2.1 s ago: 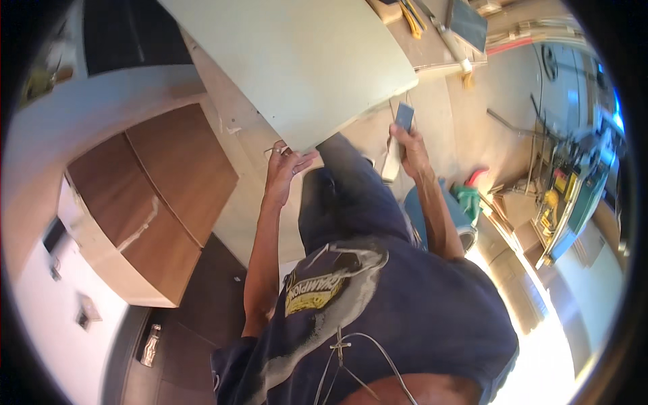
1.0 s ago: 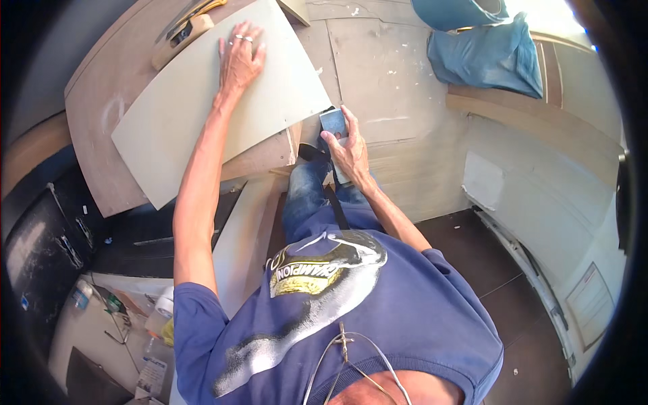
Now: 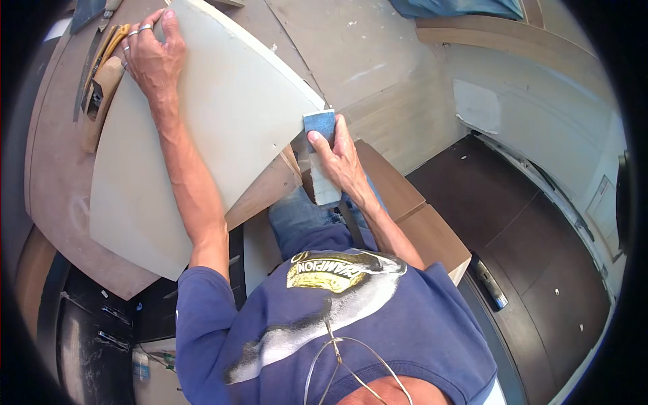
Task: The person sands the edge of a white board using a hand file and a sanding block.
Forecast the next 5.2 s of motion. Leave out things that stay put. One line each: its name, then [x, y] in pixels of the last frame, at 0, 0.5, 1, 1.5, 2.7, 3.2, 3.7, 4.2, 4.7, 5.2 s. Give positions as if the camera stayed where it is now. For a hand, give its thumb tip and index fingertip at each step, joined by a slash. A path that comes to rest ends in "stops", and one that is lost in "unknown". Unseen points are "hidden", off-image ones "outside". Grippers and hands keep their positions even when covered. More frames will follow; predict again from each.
white board: [197, 137] [198, 137] [200, 137] [199, 136] [199, 140] [197, 143] [194, 146] [187, 151] [199, 136] [194, 142]
blue and white sanding block: [322, 157] [330, 153] [331, 152] [342, 146] [336, 148] [336, 146] [335, 145] [358, 151] [340, 145] [341, 147]
left hand: [172, 13]/[161, 11] [168, 14]/[158, 14] [158, 21]/[154, 21] [148, 24]/[146, 28] [145, 28]/[145, 28] [143, 29]/[144, 30] [141, 31]/[140, 31] [141, 28]/[142, 32] stops
right hand: [310, 132]/[322, 128] [313, 133]/[327, 124] [314, 134]/[328, 124] [319, 125]/[333, 122] [316, 119]/[328, 117] [313, 121]/[329, 119] [311, 123]/[326, 118] [334, 126]/[354, 127] [317, 118]/[336, 121] [318, 120]/[334, 121]

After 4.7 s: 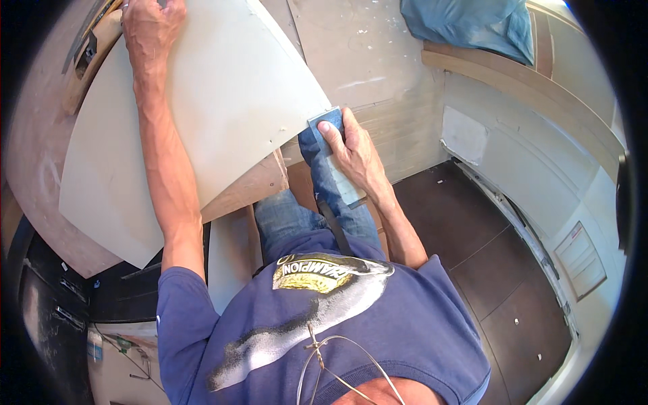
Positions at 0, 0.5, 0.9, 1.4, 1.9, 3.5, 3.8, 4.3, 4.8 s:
white board: [190, 117] [181, 123] [182, 119] [186, 117] [186, 123] [179, 120] [172, 122] [185, 109] [174, 114]
blue and white sanding block: [337, 156] [338, 158] [339, 152] [340, 154] [333, 151] [342, 146] [340, 139] [344, 137] [340, 129]
right hand: [320, 123]/[337, 130] [322, 126]/[335, 130] [321, 120]/[334, 124] [323, 120]/[337, 124] [317, 115]/[327, 116] [318, 111]/[340, 118] [319, 110]/[343, 118] [321, 108]/[344, 113] [314, 103]/[340, 107]

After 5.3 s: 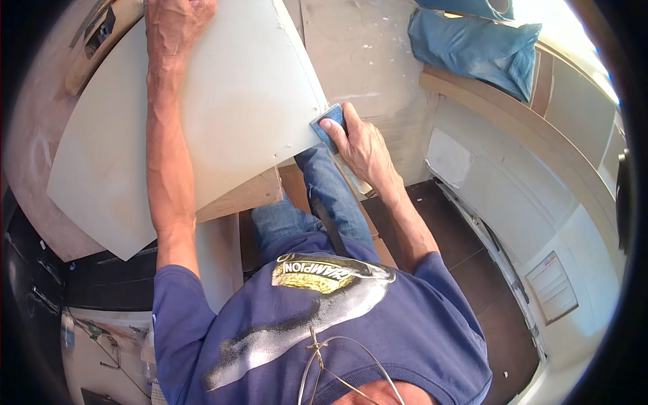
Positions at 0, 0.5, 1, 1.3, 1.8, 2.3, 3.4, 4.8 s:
white board: [192, 111] [182, 120] [192, 112] [187, 115] [193, 107] [173, 124] [155, 131] [155, 131]
blue and white sanding block: [342, 151] [340, 155] [340, 137] [340, 143] [343, 125] [368, 133] [421, 175] [321, 110]
left hand: outside outside outside outside outside outside [401, 173]/[397, 158] [306, 131]/[297, 120]
right hand: [323, 123]/[345, 127] [323, 122]/[345, 127] [323, 111]/[346, 116] [322, 114]/[345, 120] [326, 84]/[341, 96] [359, 85]/[353, 100] [434, 148]/[421, 145] [575, 362]/[573, 359]

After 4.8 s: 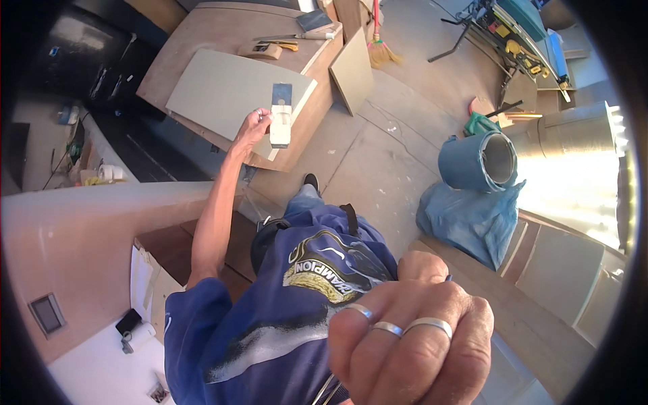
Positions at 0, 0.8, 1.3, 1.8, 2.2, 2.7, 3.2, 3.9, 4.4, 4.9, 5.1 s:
white board: [235, 99] [235, 99] [235, 99] [235, 99] [235, 99] [249, 105] [278, 113] [286, 114] [290, 118] [293, 122] [293, 124]
blue and white sanding block: [281, 115] [302, 61] [294, 57] [287, 48] [287, 48] [287, 48] hidden hidden hidden hidden hidden
metal hand file: [299, 37] [285, 37] [305, 32] [339, 72] [401, 128] [298, 153] [269, 143] [266, 138] [275, 162] [271, 149] [269, 153]
left hand: [271, 116]/[273, 118] [298, 68]/[299, 70] [292, 62]/[294, 62] [326, 52]/[334, 56] [352, 98]/[354, 99] [228, 126]/[222, 121] [221, 114]/[212, 109] [222, 113]/[213, 108] unknown
right hand: outside [303, 39]/[297, 32] [312, 41]/[314, 38] [345, 77]/[342, 80] [401, 126]/[398, 121] [306, 162]/[302, 150] [285, 157]/[275, 147] [281, 153]/[273, 144] [288, 170]/[278, 160] [284, 162]/[275, 153] [281, 162]/[272, 154]

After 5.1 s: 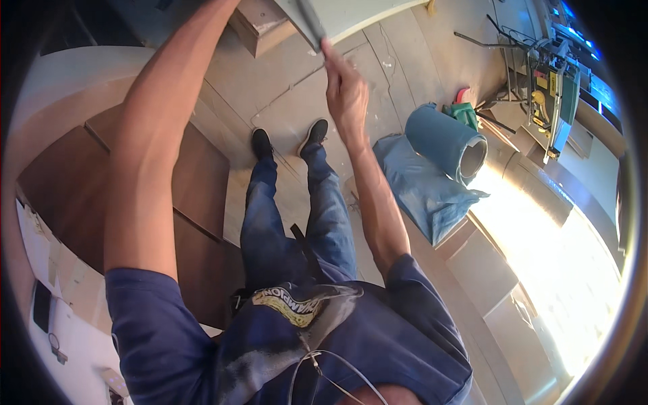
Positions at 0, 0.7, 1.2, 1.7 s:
white board: [339, 10] [341, 11] [323, 10] [323, 4]
metal hand file: [322, 36] [328, 28] [323, 16] [333, 40]
right hand: [330, 60]/[325, 40] [331, 58]/[326, 38] [333, 49]/[328, 30] [345, 67]/[339, 48]

